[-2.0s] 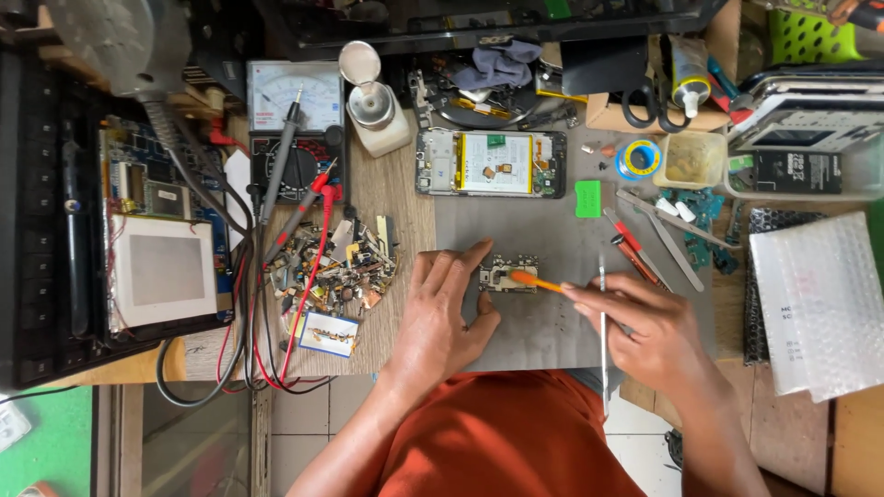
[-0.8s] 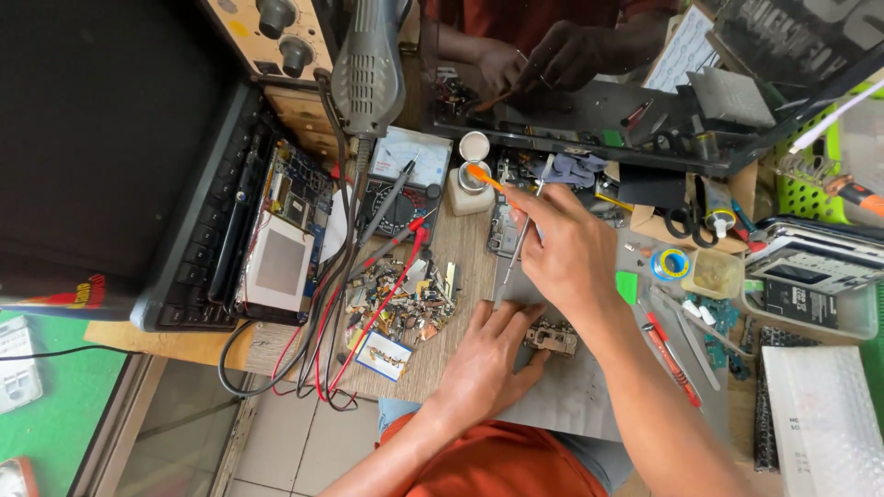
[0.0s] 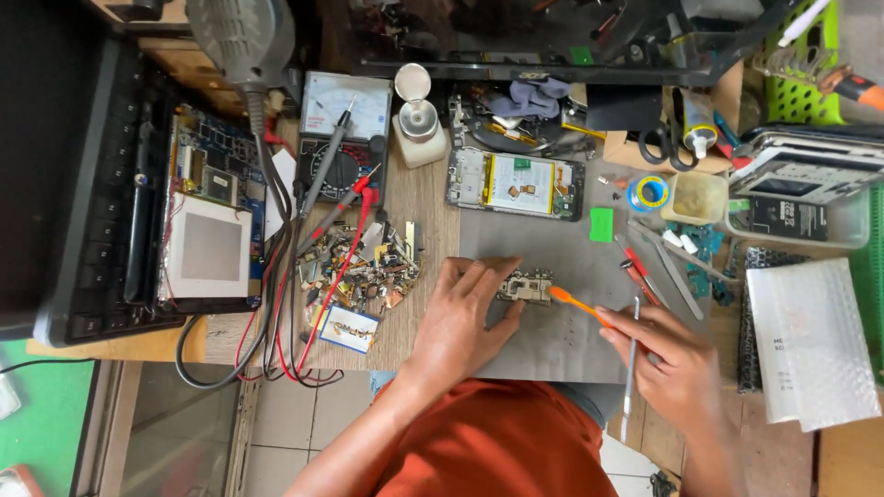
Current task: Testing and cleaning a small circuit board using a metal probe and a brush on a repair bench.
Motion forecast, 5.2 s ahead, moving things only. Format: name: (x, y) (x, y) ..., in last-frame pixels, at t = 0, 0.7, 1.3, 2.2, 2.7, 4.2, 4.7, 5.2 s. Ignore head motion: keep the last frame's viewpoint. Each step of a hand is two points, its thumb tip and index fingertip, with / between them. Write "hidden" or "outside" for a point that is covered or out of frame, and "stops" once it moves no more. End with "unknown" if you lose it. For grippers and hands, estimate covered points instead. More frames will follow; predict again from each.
orange toothbrush: (591, 311) (577, 306) (580, 295) (581, 294) (572, 305) (560, 295) (559, 305) (552, 310)
thin metal probe: (631, 367) (621, 362) (623, 345) (625, 346) (622, 355) (606, 339) (608, 346) (599, 347)
left hand: (521, 299)/(519, 257) (522, 299)/(521, 259) (525, 299)/(522, 260) (524, 300)/(523, 262) (520, 304)/(521, 268) (532, 320)/(512, 257) stops
right hand: (604, 338)/(603, 311) (598, 330)/(588, 305) (600, 317)/(593, 295) (601, 319)/(594, 294) (598, 322)/(577, 310) (586, 311)/(566, 299) (585, 318)/(565, 307) (580, 323)/(557, 314)

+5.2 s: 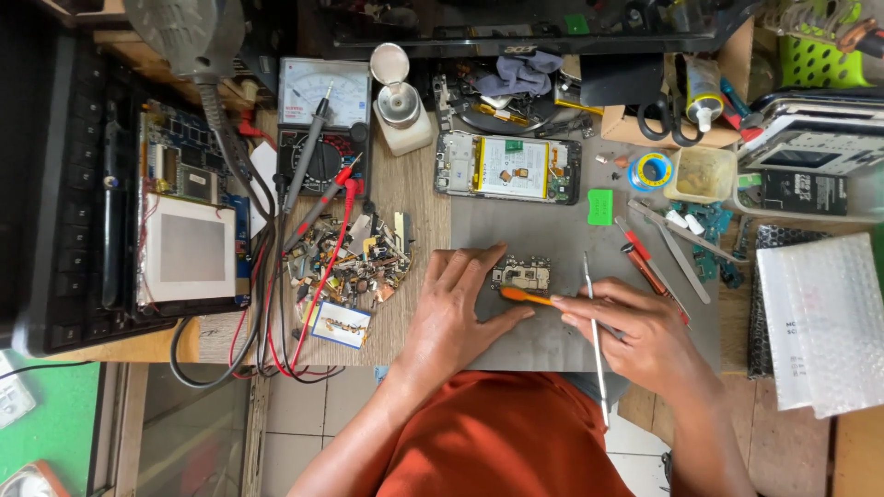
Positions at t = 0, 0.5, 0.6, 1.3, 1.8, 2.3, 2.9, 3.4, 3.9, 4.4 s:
orange toothbrush: (546, 301) (545, 287) (546, 283) (563, 282) (553, 287) (545, 287) (572, 293) (641, 257) (630, 275) (633, 288)
thin metal probe: (595, 338) (593, 328) (593, 325) (610, 332) (600, 335) (591, 334) (621, 344) (675, 304) (646, 317) (574, 380)
right hand: (575, 314)/(551, 305) (574, 296)/(550, 289) (575, 294)/(552, 285) (583, 301)/(570, 280) (579, 300)/(556, 291) (571, 302)/(549, 291) (590, 315)/(581, 291) (644, 278)/(655, 250) (653, 293)/(639, 287) (540, 366)/(560, 353)

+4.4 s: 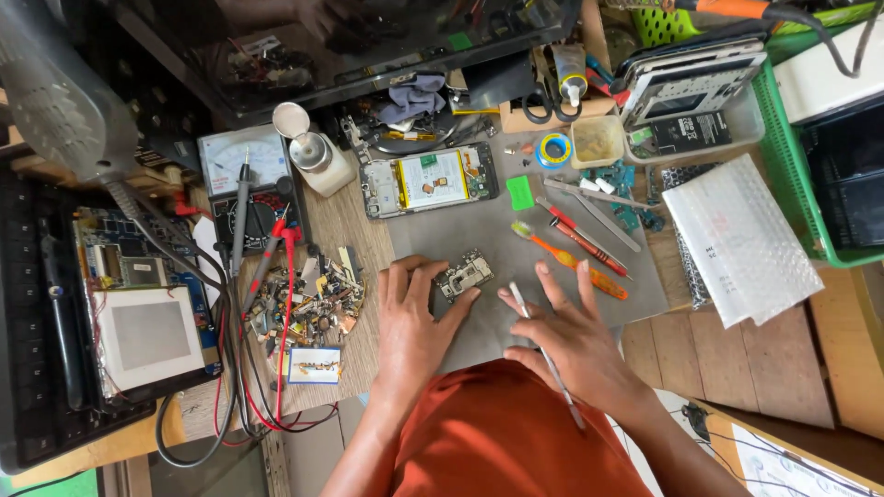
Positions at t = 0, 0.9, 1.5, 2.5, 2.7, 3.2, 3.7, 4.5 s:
thin metal probe: (547, 356) (591, 361) (666, 316) (615, 249) (607, 238) stops
blue-grey cloth: (412, 98) (412, 98) (412, 98) (412, 98) (409, 103) (475, 182) (595, 310) (549, 322)
left hand: (476, 291)/(445, 267) (472, 292)/(447, 266) (475, 293)/(448, 267) (477, 293)/(451, 263) (475, 294)/(450, 262) (473, 294)/(446, 265) (470, 289)/(448, 258) (523, 362)/(526, 359)
right hand: (499, 351)/(514, 333) (546, 352)/(564, 339) (641, 285)/(634, 250) (433, 120)/(439, 105) (413, 109)/(423, 96) (508, 202)/(510, 185) (607, 276)/(611, 277) (577, 307)/(579, 297)

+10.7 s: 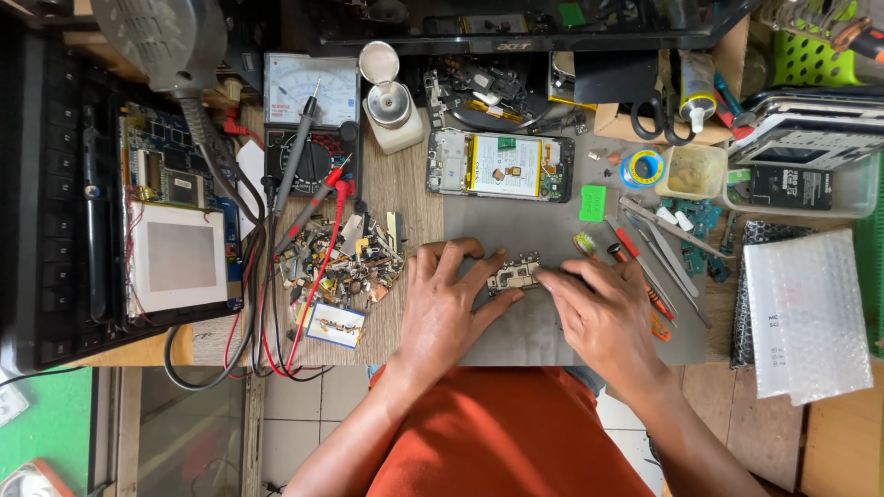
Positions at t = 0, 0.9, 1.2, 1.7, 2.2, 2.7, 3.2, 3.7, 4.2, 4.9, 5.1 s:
blue-grey cloth: (552, 272) (551, 282) (566, 299) (541, 266) (549, 274) (541, 270) (537, 283) (539, 275) (538, 272) (543, 277) (543, 285)

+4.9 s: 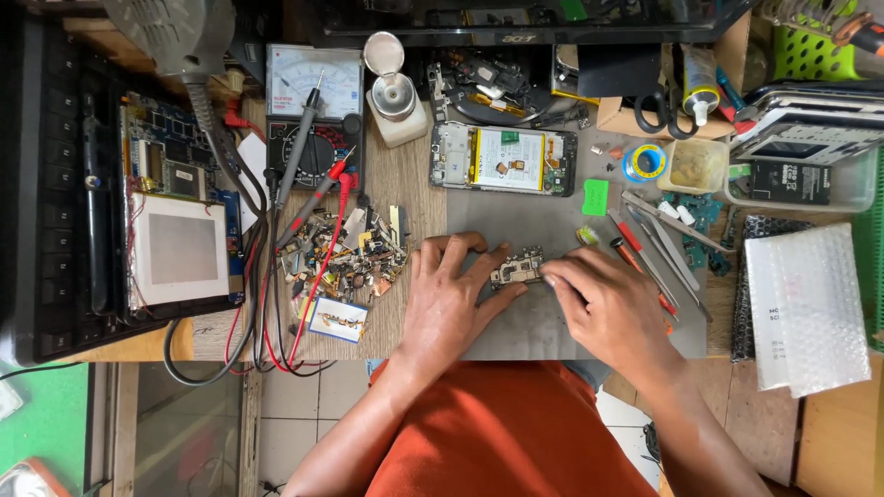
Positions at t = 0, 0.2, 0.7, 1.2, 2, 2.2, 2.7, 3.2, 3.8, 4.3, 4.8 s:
blue-grey cloth: (547, 271) (547, 279) (552, 265) (555, 264) (533, 259) (530, 258) (528, 256) (524, 259) (597, 274) (645, 279) (622, 244)
left hand: (519, 287)/(507, 253) (521, 288)/(506, 253) (521, 288)/(506, 253) (521, 288)/(506, 252) (520, 289)/(498, 257) (519, 288)/(497, 258) (519, 289)/(498, 258) (517, 288)/(499, 257) (513, 288)/(500, 236) (515, 284)/(493, 241) (521, 283)/(487, 236)
right hand: (557, 269)/(539, 275) (557, 277)/(545, 286) (559, 263)/(547, 264) (571, 269)/(556, 278) (538, 261)/(529, 264) (536, 262)/(529, 265) (535, 266)/(526, 270) (531, 268)/(523, 271) (601, 252)/(601, 242) (665, 244)/(659, 253) (614, 214)/(624, 212)

